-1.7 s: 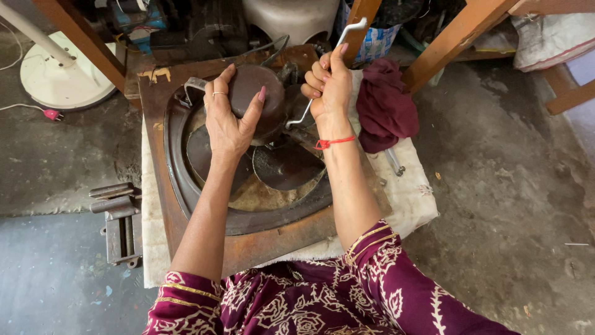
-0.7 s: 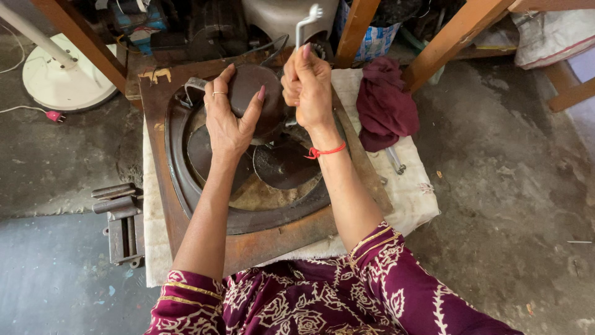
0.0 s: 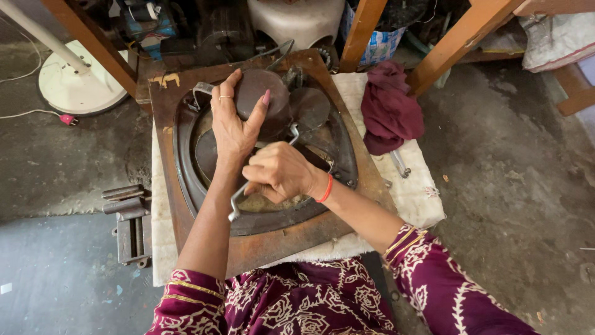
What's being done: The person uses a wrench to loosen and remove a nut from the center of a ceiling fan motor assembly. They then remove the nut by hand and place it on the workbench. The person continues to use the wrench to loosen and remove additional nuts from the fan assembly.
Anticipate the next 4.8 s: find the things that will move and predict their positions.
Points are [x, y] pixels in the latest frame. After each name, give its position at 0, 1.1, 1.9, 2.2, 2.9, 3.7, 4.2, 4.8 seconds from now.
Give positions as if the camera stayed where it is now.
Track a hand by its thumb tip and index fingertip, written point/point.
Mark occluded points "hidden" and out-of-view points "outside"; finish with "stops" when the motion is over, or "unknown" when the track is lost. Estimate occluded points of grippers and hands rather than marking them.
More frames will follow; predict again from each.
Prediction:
silver offset ring wrench: [263, 170] [341, 92] [330, 104] [331, 92] [265, 152] [339, 87] [331, 102] [325, 79]
left hand: [265, 98]/[237, 71] [267, 99]/[238, 72] [268, 99]/[239, 71] [267, 99]/[238, 71] [267, 103]/[238, 75] [265, 101]/[237, 73] [267, 98]/[239, 71] [286, 120]/[239, 71]
right hand: [244, 194]/[263, 178] [367, 65]/[349, 78] [347, 81]/[339, 89] [351, 65]/[337, 80] [241, 165]/[261, 163] [361, 66]/[337, 94] [352, 79]/[340, 86] [344, 53]/[326, 81]

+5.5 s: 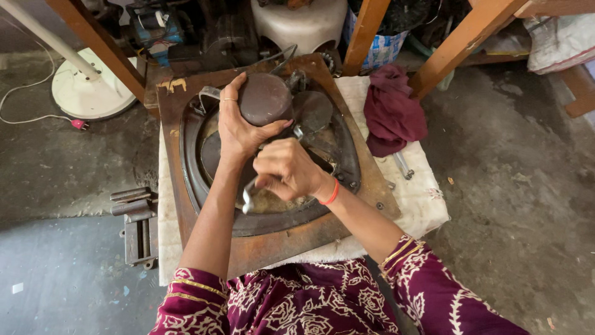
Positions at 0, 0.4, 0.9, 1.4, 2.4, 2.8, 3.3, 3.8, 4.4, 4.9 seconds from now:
silver offset ring wrench: [272, 167] [283, 177] [339, 100] [336, 100] [295, 98] [270, 163] [275, 185] [349, 91] [335, 98] [332, 84]
right hand: [255, 186]/[277, 175] [270, 188]/[285, 185] [365, 73]/[347, 86] [358, 74]/[345, 85] [294, 84]/[291, 111] [250, 181]/[278, 171] [255, 201]/[279, 192] [382, 65]/[358, 82] [360, 72]/[343, 85] [355, 55]/[336, 77]

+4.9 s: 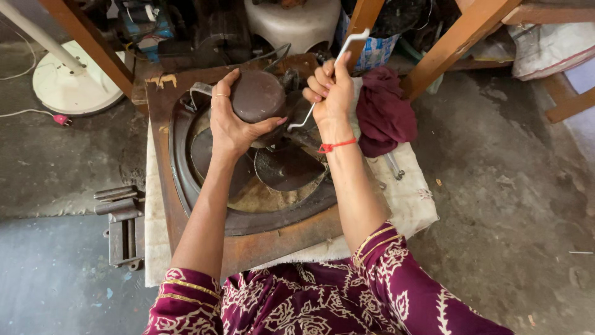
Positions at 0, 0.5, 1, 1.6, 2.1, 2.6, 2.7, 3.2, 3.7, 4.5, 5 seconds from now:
silver offset ring wrench: [327, 82] [263, 160] [289, 147] [336, 96] [330, 99] [328, 100] [330, 93] [315, 82] [363, 114] [352, 148] [349, 150]
left hand: [282, 121]/[235, 70] [280, 123]/[234, 73] [282, 124]/[234, 71] [283, 122]/[237, 70] [284, 122]/[236, 69] [284, 121]/[237, 68] [283, 121]/[235, 70] [283, 120]/[237, 70] [284, 120]/[239, 69] [283, 119]/[238, 68] [279, 109]/[235, 67]
right hand: [350, 52]/[331, 74] [246, 175]/[271, 168] [292, 143]/[284, 151] [364, 71]/[347, 83] [354, 76]/[342, 85] [352, 74]/[338, 84] [354, 67]/[337, 81] [330, 58]/[316, 88] [367, 96]/[356, 105] [334, 131]/[344, 127] [290, 115]/[298, 122]

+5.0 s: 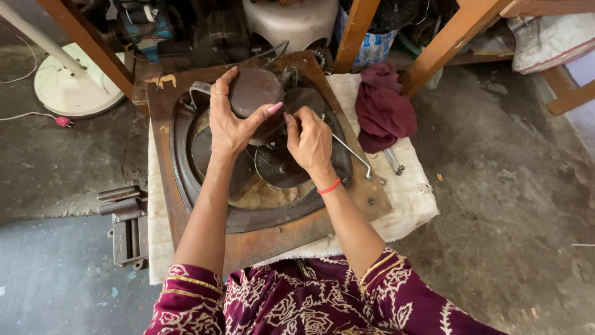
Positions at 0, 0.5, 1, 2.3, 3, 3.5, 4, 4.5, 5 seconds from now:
right hand: [287, 113]/[295, 120] [287, 122]/[293, 121] [286, 122]/[295, 122] [288, 122]/[298, 120] [284, 119]/[294, 120] [285, 117]/[295, 116] [284, 124]/[292, 120] stops

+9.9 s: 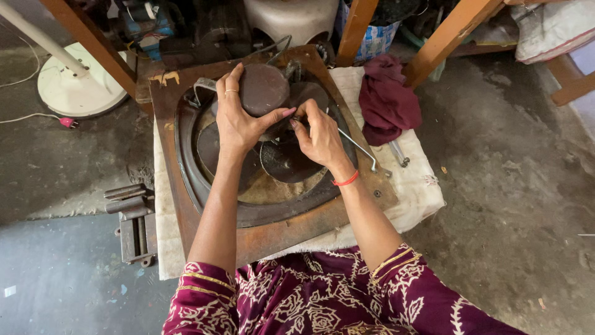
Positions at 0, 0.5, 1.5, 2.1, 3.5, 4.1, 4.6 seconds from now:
small metal nut: [294, 117] [303, 100] [273, 85] [271, 85] [268, 89] [320, 105] [408, 166]
left hand: [290, 112]/[238, 64] [269, 94]/[255, 71] [268, 89]/[267, 85] [266, 92]/[270, 88] [267, 97]/[268, 96] [263, 95]/[262, 86] [252, 93]/[259, 89]
right hand: [295, 122]/[303, 114] [302, 101]/[305, 97] [275, 90]/[279, 86] [272, 92]/[276, 84] [270, 93]/[278, 87] [320, 107]/[330, 106] [410, 164]/[416, 160]

